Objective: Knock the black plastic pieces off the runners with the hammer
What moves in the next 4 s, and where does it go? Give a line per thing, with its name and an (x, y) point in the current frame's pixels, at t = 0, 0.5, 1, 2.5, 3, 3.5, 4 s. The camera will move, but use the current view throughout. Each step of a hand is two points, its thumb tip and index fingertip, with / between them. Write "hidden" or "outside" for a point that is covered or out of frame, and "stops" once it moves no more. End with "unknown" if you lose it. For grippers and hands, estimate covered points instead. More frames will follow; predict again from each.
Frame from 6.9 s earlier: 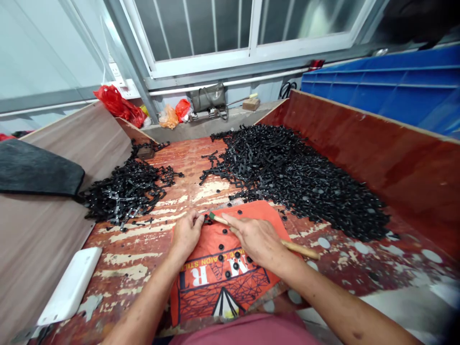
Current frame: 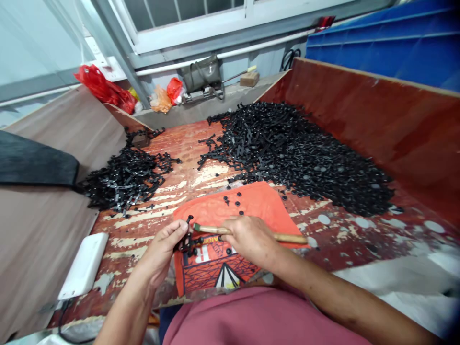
hammer with green head and wooden handle: (226, 231) (218, 215) (247, 206) (261, 219) (248, 212) (241, 219) (265, 211)
black plastic runner with round pieces: (188, 240) (172, 238) (181, 241) (208, 219) (208, 219) (205, 220) hidden
left hand: (189, 224)/(190, 234) (165, 228)/(168, 229) (170, 233)/(176, 227) (210, 214)/(206, 227) stops
right hand: (228, 234)/(228, 236) (214, 215)/(219, 217) (241, 208)/(234, 203) (257, 219)/(243, 207) (246, 218)/(231, 199) (241, 222)/(227, 204) (269, 213)/(256, 198)

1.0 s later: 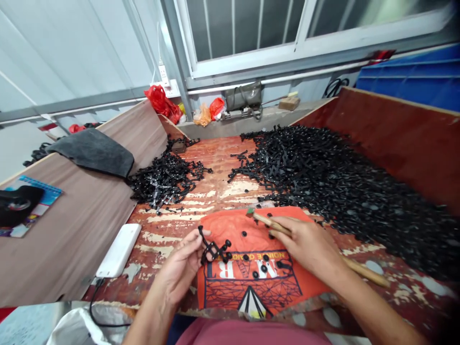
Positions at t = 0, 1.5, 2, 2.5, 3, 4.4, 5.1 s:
hammer with green head and wooden handle: (282, 229) (299, 248) (285, 236) (276, 242) (302, 239) (267, 236) (275, 227)
black plastic runner with round pieces: (213, 249) (237, 233) (237, 233) (234, 234) hidden hidden hidden
left hand: (205, 238)/(209, 234) (239, 228)/(234, 241) stops
right hand: (275, 229)/(266, 223) (295, 246)/(278, 229) (283, 242)/(268, 218) (275, 245)/(261, 222) (307, 242)/(292, 223) (267, 249)/(266, 243) (263, 237)/(264, 236)

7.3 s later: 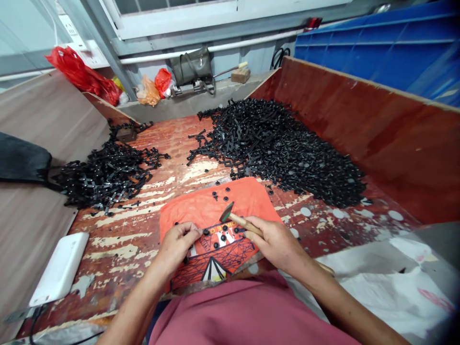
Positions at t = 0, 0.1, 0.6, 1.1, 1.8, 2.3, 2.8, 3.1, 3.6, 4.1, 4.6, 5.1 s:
hammer with green head and wooden handle: (247, 226) (247, 226) (241, 230) (232, 231) (234, 235) (266, 219) (266, 223) (267, 223) (267, 222) (265, 204) (258, 208) (250, 202)
black plastic runner with round pieces: (190, 235) (190, 235) (189, 235) (188, 237) (193, 236) (189, 207) (193, 189) (216, 211) (222, 210) (222, 207) (220, 211) (225, 216)
left hand: (204, 229)/(195, 242) (204, 230)/(194, 242) (203, 231)/(196, 243) (198, 230)/(193, 241) (192, 230)/(193, 215) (186, 204)/(190, 188) (193, 189)/(192, 188) (214, 201)/(219, 215) (226, 203)/(220, 218) (224, 203)/(220, 217) (223, 198)/(220, 213) (236, 216)/(228, 186)
right hand: (248, 232)/(241, 227) (248, 232)/(240, 225) (241, 234)/(226, 216) (235, 236)/(219, 218) (231, 240)/(215, 223) (267, 221)/(253, 203) (266, 225)/(254, 205) (267, 225)/(254, 206) (265, 225)/(254, 206) (262, 209)/(251, 191) (257, 209)/(246, 193) (238, 214)/(237, 208)

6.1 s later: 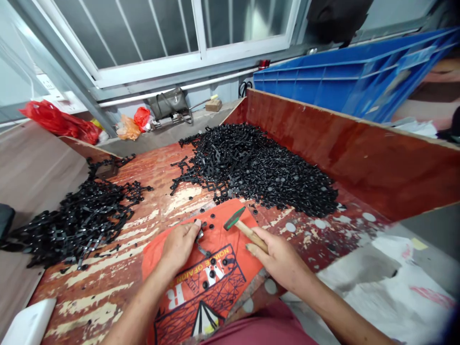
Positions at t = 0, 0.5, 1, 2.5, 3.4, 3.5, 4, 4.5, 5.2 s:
hammer with green head and wooden handle: (252, 237) (249, 241) (248, 242) (220, 232) (191, 233) (203, 213) (200, 229) (214, 222) (235, 238)
black plastic runner with round pieces: (201, 239) (206, 237) (207, 237) (211, 270) (185, 252) (174, 257) (151, 271) (178, 248) (191, 251)
left hand: (199, 223)/(197, 241) (206, 220)/(201, 239) (207, 220)/(205, 239) (216, 246)/(204, 262) (185, 253)/(191, 254) (174, 251)/(177, 257) (157, 267)/(159, 275) (182, 245)/(182, 254) (197, 240)/(193, 248)
right hand: (251, 245)/(249, 246) (250, 248)/(248, 249) (250, 248)/(242, 242) (217, 237)/(215, 240) (189, 241)/(187, 243) (200, 223)/(199, 224) (197, 235)/(200, 234) (213, 227)/(215, 230) (233, 240)/(221, 231)

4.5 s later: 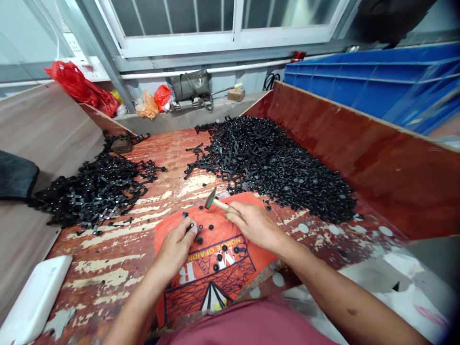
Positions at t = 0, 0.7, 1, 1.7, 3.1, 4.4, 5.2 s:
hammer with green head and wooden handle: (230, 210) (249, 228) (242, 222) (239, 229) (204, 207) (198, 222) (206, 234)
black plastic runner with round pieces: (193, 229) (204, 234) (204, 235) (201, 228) hidden hidden hidden
black plastic runner with round pieces: hidden hidden hidden hidden (172, 188) (178, 246) (186, 257)
left hand: (197, 227)/(196, 235) (211, 224)/(205, 232) (211, 225)/(207, 231) (205, 223)/(205, 224) (178, 178)/(178, 172) (169, 245)/(166, 229) (182, 240)/(193, 228)
right hand: (229, 215)/(230, 218) (248, 230)/(236, 220) (240, 226)/(228, 208) (240, 230)/(226, 214) (208, 207)/(198, 204) (187, 238)/(184, 231) (201, 245)/(199, 247)

